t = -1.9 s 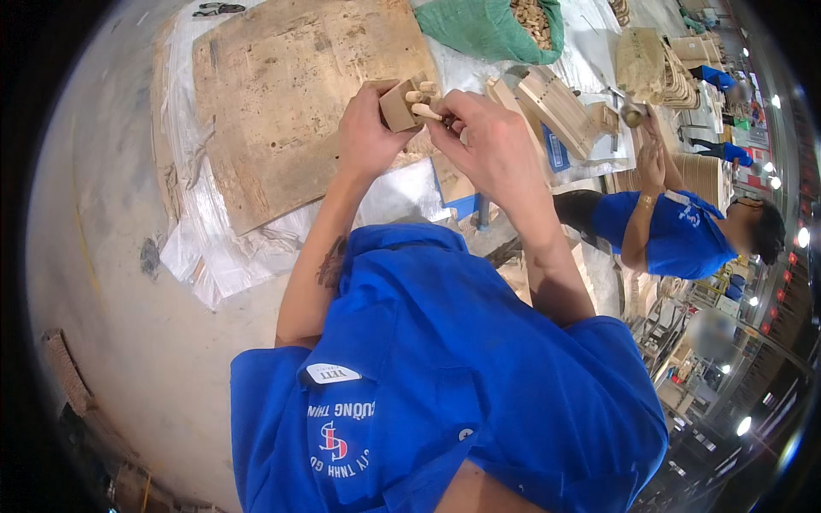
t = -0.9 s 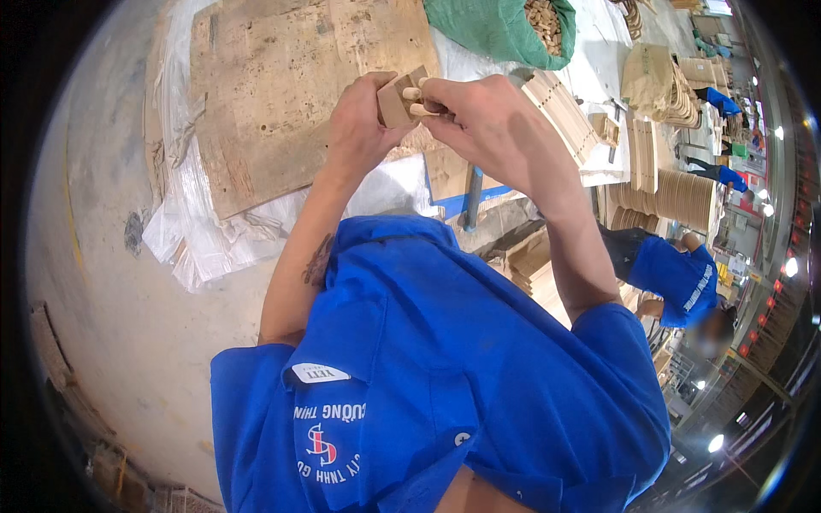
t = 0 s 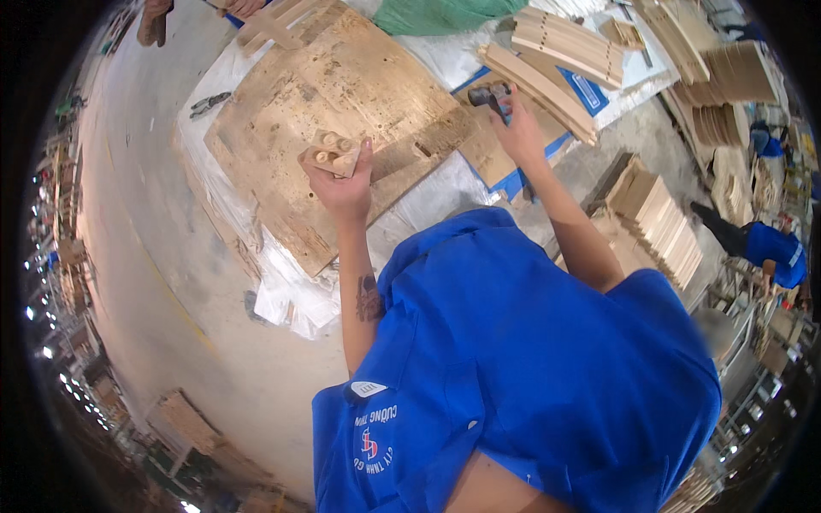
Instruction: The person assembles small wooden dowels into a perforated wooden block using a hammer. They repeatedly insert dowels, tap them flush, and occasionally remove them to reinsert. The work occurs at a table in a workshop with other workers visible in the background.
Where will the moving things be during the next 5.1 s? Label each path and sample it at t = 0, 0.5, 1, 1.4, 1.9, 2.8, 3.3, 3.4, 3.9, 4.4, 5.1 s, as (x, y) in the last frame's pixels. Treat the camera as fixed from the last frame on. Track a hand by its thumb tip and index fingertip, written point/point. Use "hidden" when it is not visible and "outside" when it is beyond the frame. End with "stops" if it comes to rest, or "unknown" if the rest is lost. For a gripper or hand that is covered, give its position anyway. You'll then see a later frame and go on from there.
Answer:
blue-handled mallet: (505, 122) (502, 113) (450, 94) (430, 75) (450, 87) (428, 108) (384, 140) (420, 117) (399, 124) (507, 103) (451, 142)
bundle of curved wooden slats with dowels: (337, 154) (318, 140) (316, 121) (330, 119) (326, 121) (322, 147) (337, 156) (342, 154) (348, 136) (366, 145) (318, 165)
left hand: (368, 144)/(328, 140) (354, 123)/(310, 122) (345, 99)/(302, 112) (356, 99)/(316, 113) (350, 100)/(306, 110) (349, 133)/(312, 136) (362, 139)/(322, 140) (358, 137)/(315, 140) (372, 132)/(331, 130) (385, 141)/(341, 137) (344, 144)/(303, 152)
right hand: (489, 115)/(504, 101) (505, 134)/(515, 123) (461, 133)/(457, 153) (430, 126)/(429, 139) (424, 145)/(431, 146) (435, 174)/(442, 146) (419, 178)/(431, 158) (432, 182)/(450, 176) (434, 169)/(450, 162) (465, 178)/(475, 181) (468, 170)/(482, 163)

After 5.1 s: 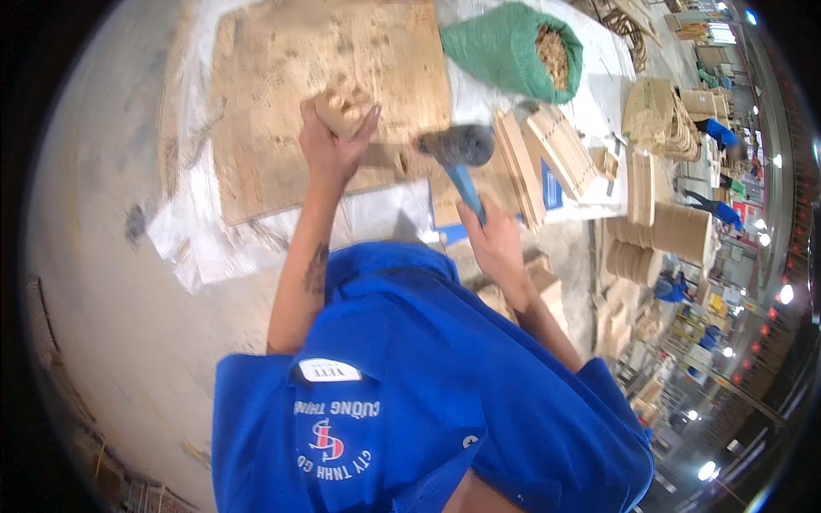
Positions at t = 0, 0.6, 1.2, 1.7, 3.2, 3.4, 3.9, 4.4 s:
blue-handled mallet: (460, 173) (505, 196) (505, 196) (505, 196) (458, 164) (574, 148) (442, 128) (471, 135)
bundle of curved wooden slats with dowels: (344, 112) (324, 85) (331, 116) (315, 115) (359, 131) (346, 92) (348, 115) (350, 111)
left hand: (383, 112)/(340, 89) (214, 84)/(227, 72) (307, 140)/(279, 130) (350, 112)/(323, 88) (389, 131)/(343, 104) (381, 100)/(335, 78) (387, 114)/(353, 81) (391, 113)/(347, 81)
right hand: (463, 205)/(471, 206) (411, 177)/(424, 142) (335, 132)/(348, 91) (450, 155)/(470, 145) (468, 207)/(470, 212) (532, 176)/(500, 191) (442, 173)/(459, 161) (452, 189)/(463, 185)

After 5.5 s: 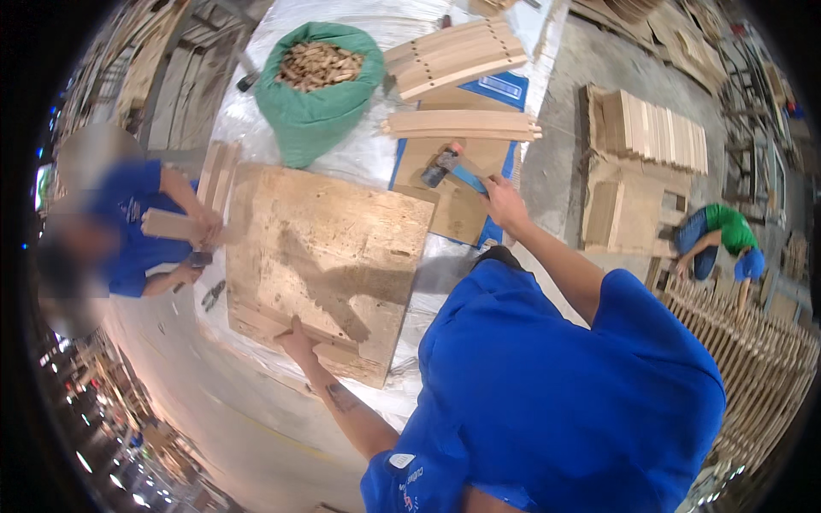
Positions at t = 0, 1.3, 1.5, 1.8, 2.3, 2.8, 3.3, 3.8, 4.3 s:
blue-handled mallet: (467, 177) (456, 214) stops
bundle of curved wooden slats with dowels: (305, 333) (311, 316) stops
bundle of curved wooden slats with dowels: (462, 124) (356, 141) (297, 223) (290, 306) (266, 323) (314, 302) (326, 319) (331, 316) (334, 314)
left hand: (296, 309)/(286, 325) (381, 218)/(360, 202) (331, 235)/(308, 220) (264, 340)/(280, 298) (257, 368)/(247, 324) (334, 315)/(300, 302) (346, 328)/(308, 314) (356, 329)/(322, 313) (362, 324)/(324, 311)
right hand: (481, 194)/(481, 179) (412, 188)/(401, 145) (357, 264)/(334, 210) (339, 320)/(308, 275) (346, 353)/(306, 321) (361, 315)/(332, 299) (358, 316)/(336, 313) (366, 314)/(342, 308) (368, 316)/(346, 307)

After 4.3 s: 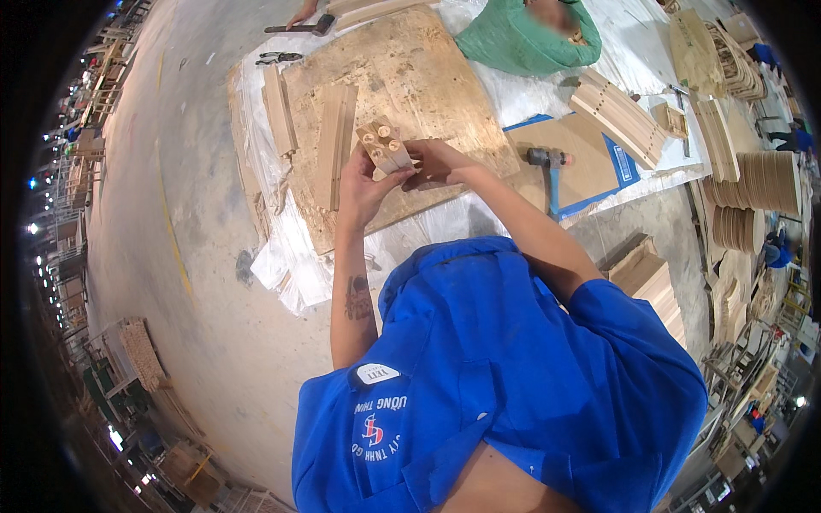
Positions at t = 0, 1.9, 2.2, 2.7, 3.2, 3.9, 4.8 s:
blue-handled mallet: (553, 180) (515, 146) (499, 160) (507, 146) (464, 163) (458, 158) (627, 201)
bundle of curved wooden slats with dowels: (386, 149) (396, 141) (402, 141) (405, 152) (403, 155) (396, 147) (430, 148)
left hand: (411, 173)/(393, 135) (428, 155)/(399, 124) (431, 144)/(400, 119) (422, 142)/(392, 122) (428, 153)/(397, 131) (432, 152)/(400, 126) (455, 166)/(422, 133)
right hand: (403, 180)/(390, 160) (506, 163)/(504, 161) (464, 199)/(485, 167) (458, 171)/(468, 155) (472, 201)/(489, 206) (450, 210)/(472, 208) (486, 207)/(502, 213)

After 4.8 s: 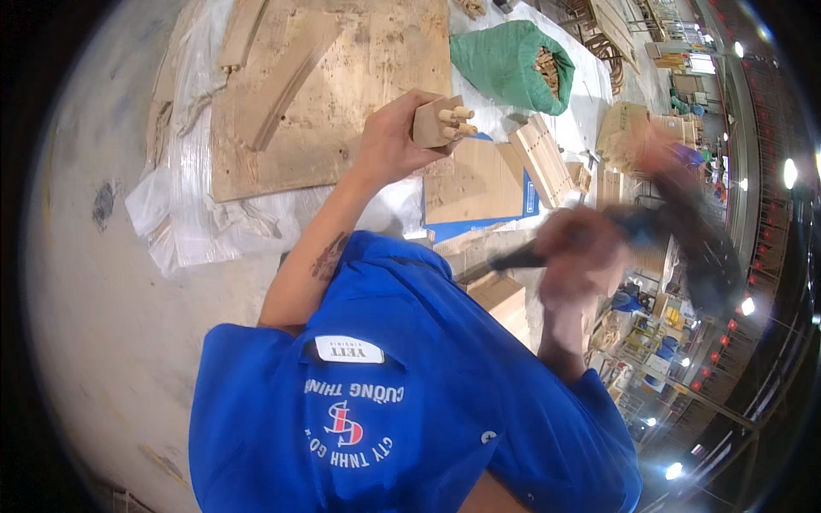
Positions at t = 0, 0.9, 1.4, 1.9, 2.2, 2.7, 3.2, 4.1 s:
blue-handled mallet: (629, 228) (599, 244) (566, 198) (528, 179) (579, 213) (599, 208) (490, 156) (476, 172)
bundle of curved wooden slats with dowels: (437, 123) (428, 127) (413, 118) (431, 124) (440, 126) (436, 134) (410, 109) (343, 76)
left hand: (453, 150)/(437, 106) (440, 154)/(427, 109) (432, 135)/(413, 98) (448, 144)/(430, 105) (450, 147)/(435, 104) (452, 153)/(435, 109) (436, 134)/(410, 97) (341, 16)/(308, 11)
right hand: (539, 200)/(532, 209) (553, 234)/(541, 226) (529, 206)/(523, 206) (525, 195)/(516, 203) (541, 207)/(535, 204) (530, 201)/(530, 196) (485, 185)/(489, 182) (463, 180)/(465, 172)

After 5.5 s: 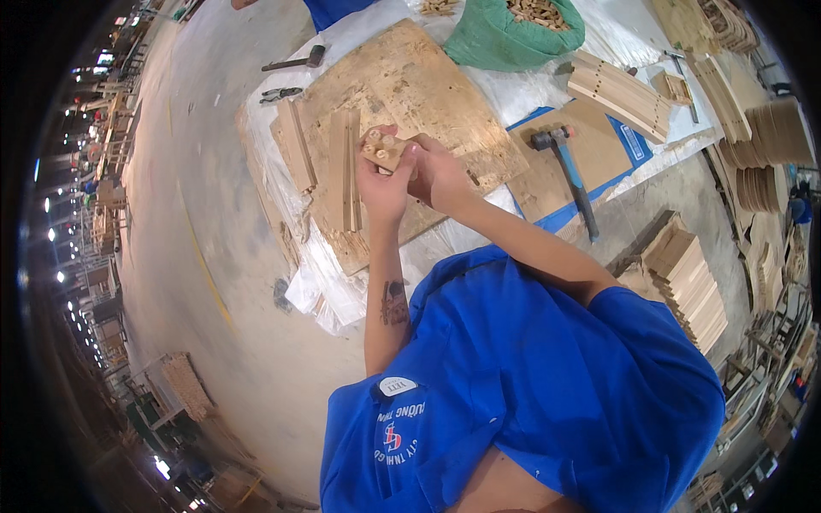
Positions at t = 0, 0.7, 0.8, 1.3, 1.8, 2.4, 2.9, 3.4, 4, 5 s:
blue-handled mallet: (568, 167) (556, 151) (542, 152) (397, 140) (548, 59) (529, 68) (463, 170) (563, 158) (567, 169) (585, 166)
bundle of curved wooden slats with dowels: (384, 151) (371, 151) (376, 147) (395, 149) (404, 142) (416, 147) (424, 148) (410, 139) (328, 163) (347, 160)
left hand: (409, 145)/(386, 128) (400, 144)/(376, 131) (401, 146)/(372, 134) (425, 144)/(389, 129) (427, 141)/(391, 125) (444, 156)/(407, 134) (457, 159)/(427, 130) (425, 162)/(400, 151) (344, 178)/(308, 168) (425, 212)/(417, 220)
right hand: (400, 179)/(398, 157) (557, 166)/(566, 161) (534, 165)/(542, 165) (450, 156)/(463, 128) (485, 143)/(494, 131) (470, 151)/(495, 128) (480, 190)/(501, 179) (566, 177)/(575, 170) (560, 185)/(576, 165) (569, 175)/(588, 163)

